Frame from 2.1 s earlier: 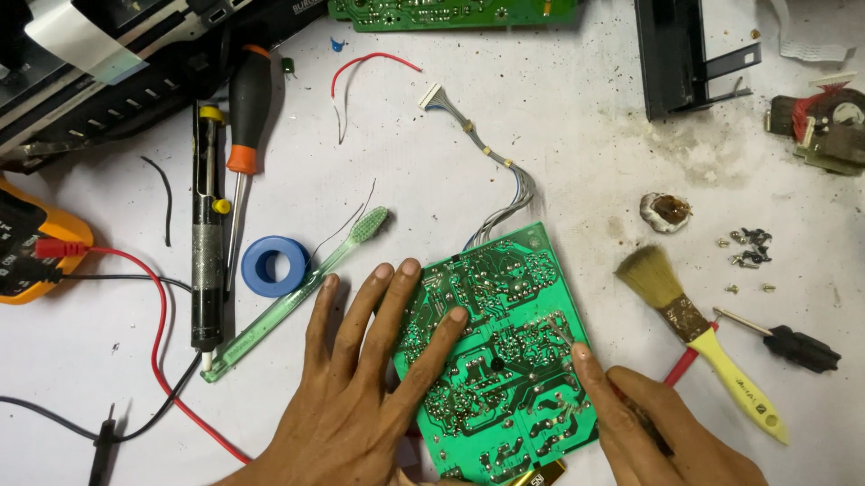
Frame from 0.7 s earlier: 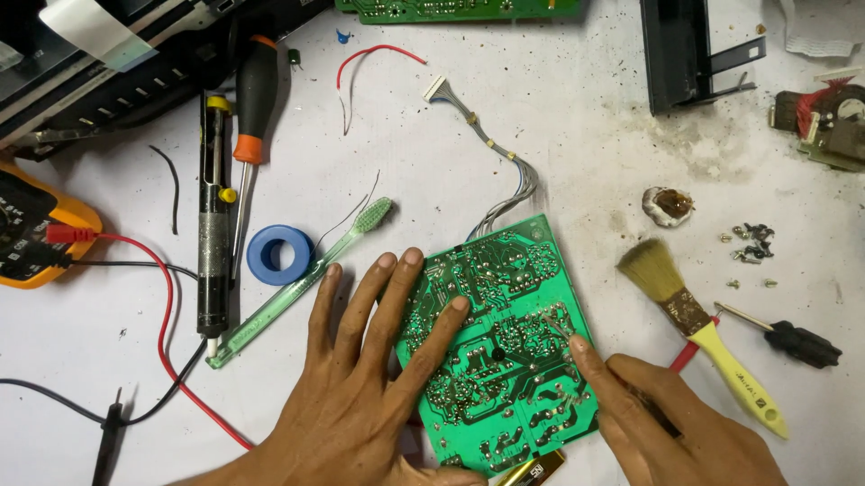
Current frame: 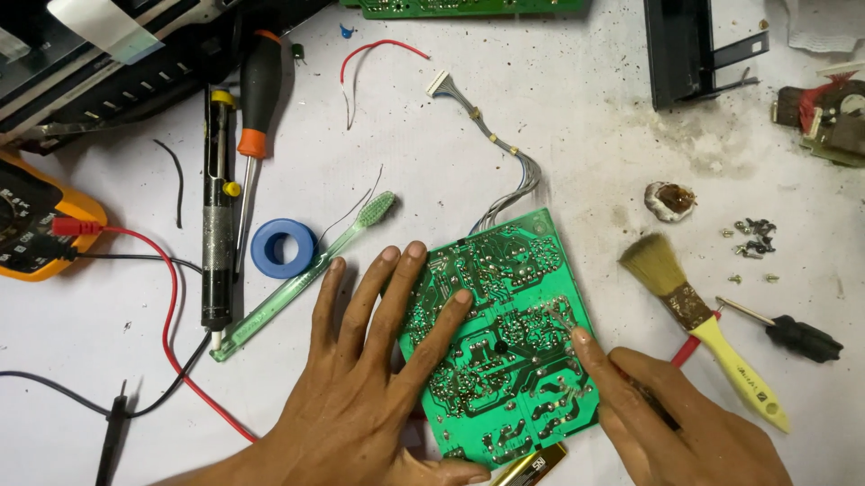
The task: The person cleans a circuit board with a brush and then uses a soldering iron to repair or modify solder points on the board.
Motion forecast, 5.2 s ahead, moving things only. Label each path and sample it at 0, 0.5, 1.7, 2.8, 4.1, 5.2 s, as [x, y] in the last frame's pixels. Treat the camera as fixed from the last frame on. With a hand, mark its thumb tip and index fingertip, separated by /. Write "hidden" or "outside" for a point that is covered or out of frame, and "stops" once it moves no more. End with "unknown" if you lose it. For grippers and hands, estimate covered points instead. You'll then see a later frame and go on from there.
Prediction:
small red-handled screwdriver: [622, 374] [618, 372] [603, 369] [621, 366] [632, 360] [630, 356]
left hand: [491, 478]/[466, 296] outside/[466, 297] outside/[466, 298] [438, 379]/[469, 302] stops
right hand: [636, 379]/[591, 339] [635, 378]/[589, 342] [603, 379]/[574, 339] [647, 369]/[599, 339] [649, 348]/[601, 323] [642, 352]/[595, 327]

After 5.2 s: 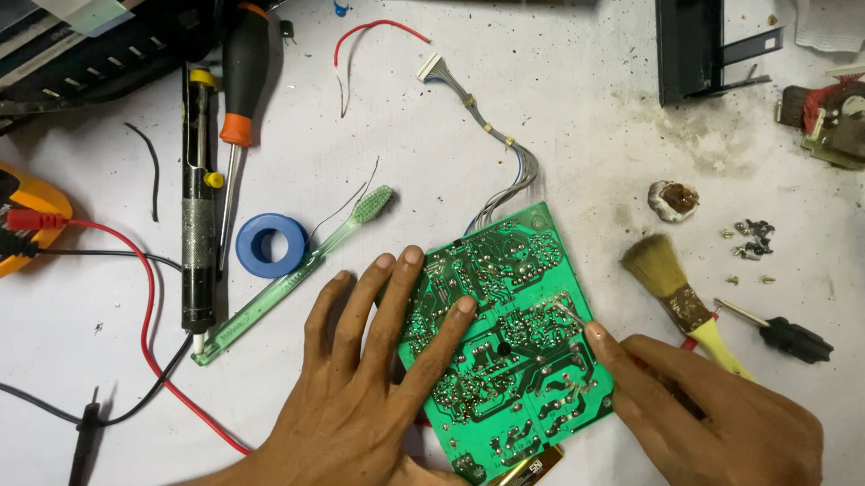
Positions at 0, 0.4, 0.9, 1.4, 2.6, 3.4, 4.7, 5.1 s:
small red-handled screwdriver: [634, 360] [636, 364] [632, 368] [627, 375] [615, 372] stops
left hand: [439, 387]/[468, 302] [480, 473]/[468, 305] [452, 407]/[469, 304] [413, 376]/[466, 305] outside/[465, 306] outside/[465, 305] outside/[463, 304] outside/[467, 306]
right hand: [645, 355]/[599, 331] [645, 366]/[614, 337] [647, 367]/[603, 334] [644, 370]/[596, 341] [630, 375]/[586, 339] [629, 378]/[588, 349] [628, 382]/[585, 347] [622, 377]/[582, 344]

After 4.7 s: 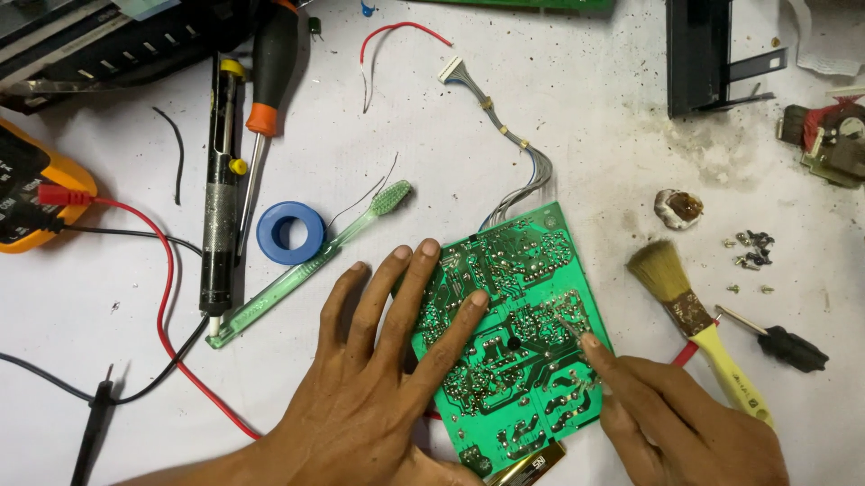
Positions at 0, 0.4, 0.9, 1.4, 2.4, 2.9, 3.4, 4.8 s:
small red-handled screwdriver: [623, 370] [617, 371] [620, 366] [621, 366] [651, 354] [653, 330] [645, 322] [649, 329]
left hand: [495, 483]/[480, 296] [499, 485]/[484, 298] [497, 478]/[482, 296] [496, 483]/[483, 294] [489, 485]/[496, 291] [486, 481]/[499, 290] [482, 425]/[496, 288] [457, 382]/[498, 290]
right hand: [634, 381]/[593, 345] [627, 376]/[590, 342] [632, 372]/[589, 336] [643, 370]/[587, 333] [657, 394]/[613, 337] [670, 359]/[612, 315] [679, 339]/[609, 311] [672, 337]/[609, 319]

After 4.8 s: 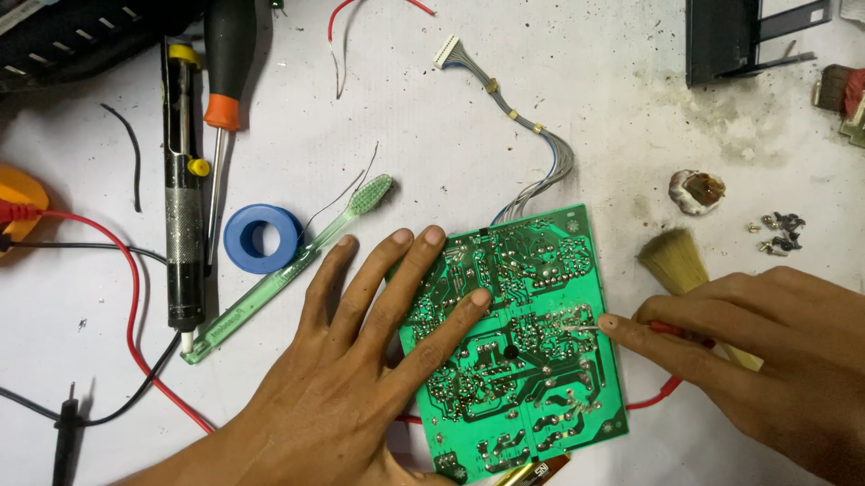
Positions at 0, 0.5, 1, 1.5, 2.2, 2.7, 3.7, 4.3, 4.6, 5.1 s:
small red-handled screwdriver: [658, 329] [656, 327] [660, 328] [663, 321] [682, 351] [678, 350] [673, 345] [676, 339] [701, 338] [692, 344]
left hand: [443, 397]/[485, 297] [425, 380]/[484, 295] [429, 385]/[485, 295] outside/[482, 295] [432, 384]/[485, 297] [437, 389]/[485, 297] [453, 402]/[487, 298] outside/[487, 298] [430, 382]/[484, 298] [432, 389]/[487, 296]
right hand: [685, 337]/[614, 320] [685, 334]/[609, 317] [697, 337]/[615, 318] [701, 332]/[616, 313] [714, 372]/[635, 331] [715, 369]/[634, 328] [711, 386]/[631, 327] [708, 373]/[633, 325] [738, 369]/[654, 325] [719, 373]/[645, 324]

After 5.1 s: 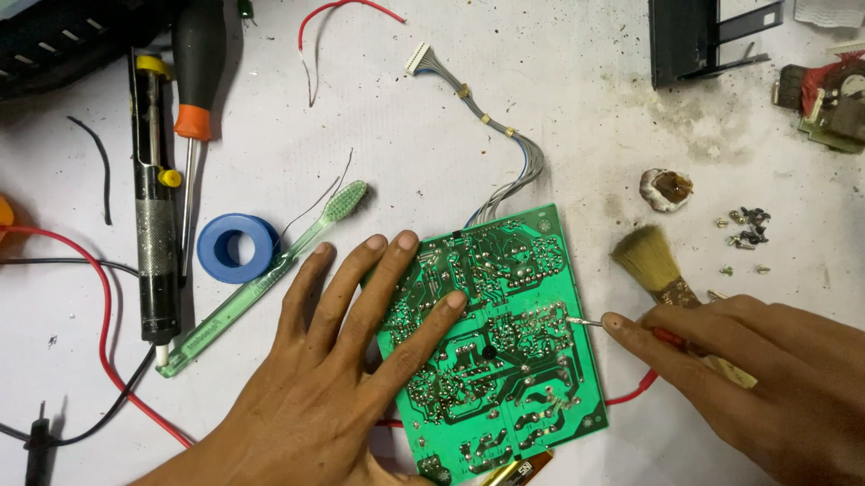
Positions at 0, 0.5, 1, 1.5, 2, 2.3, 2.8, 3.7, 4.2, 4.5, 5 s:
green circuit board with grey cable: [492, 347] [486, 346] [473, 350] [470, 352] [470, 349] [471, 350] stops
small red-handled screwdriver: [661, 336] [625, 347] [590, 354] [573, 355] [574, 350] [573, 354] [579, 353] [579, 351] [564, 356] [582, 348] [573, 356]
left hand: [410, 391]/[459, 296] [419, 395]/[452, 298] [434, 418]/[422, 291] outside/[421, 293] outside/[423, 293] outside/[424, 294] outside/[422, 296] outside/[414, 294] outside/[414, 294] outside/[417, 297] outside/[420, 298]
right hand: [688, 363]/[616, 318] [660, 390]/[591, 332] [609, 360]/[550, 339] [584, 399]/[537, 328] [609, 376]/[534, 326] [579, 399]/[533, 327] [618, 379]/[543, 336] [603, 355]/[544, 336] [568, 392]/[526, 327] [578, 349]/[539, 329] [600, 359]/[530, 333]

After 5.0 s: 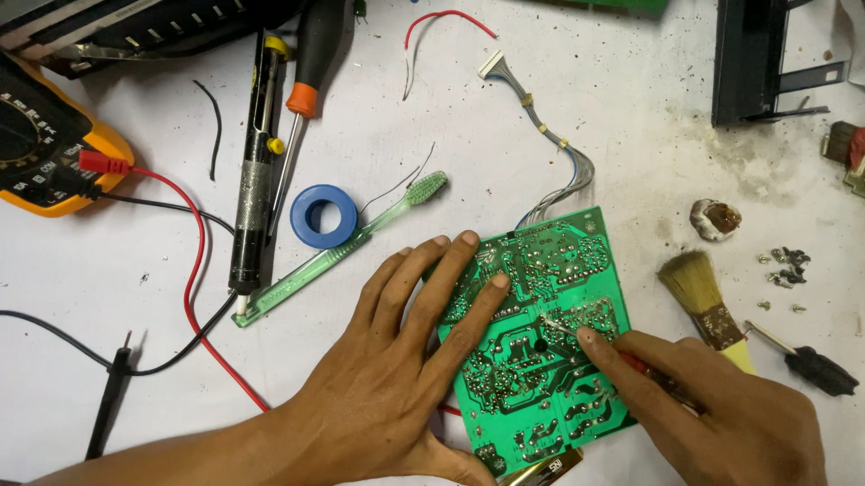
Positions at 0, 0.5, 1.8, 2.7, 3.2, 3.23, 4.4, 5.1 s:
green circuit board with grey cable: [541, 343] [540, 341] [547, 326] [566, 322] [562, 320] stops
small red-handled screwdriver: [627, 360] [624, 357] [687, 333] [642, 400] [638, 410] [637, 411] [629, 411] [638, 401]
left hand: outside/[502, 284] outside/[499, 281] [514, 428]/[491, 278] [520, 439]/[500, 266] [522, 441]/[499, 263] stops
right hand: [652, 366]/[589, 334] [650, 373]/[588, 326] [664, 358]/[665, 321] [680, 434]/[603, 382] [653, 479]/[599, 387] [645, 483]/[598, 386] [644, 468]/[598, 381] outside/[602, 377]

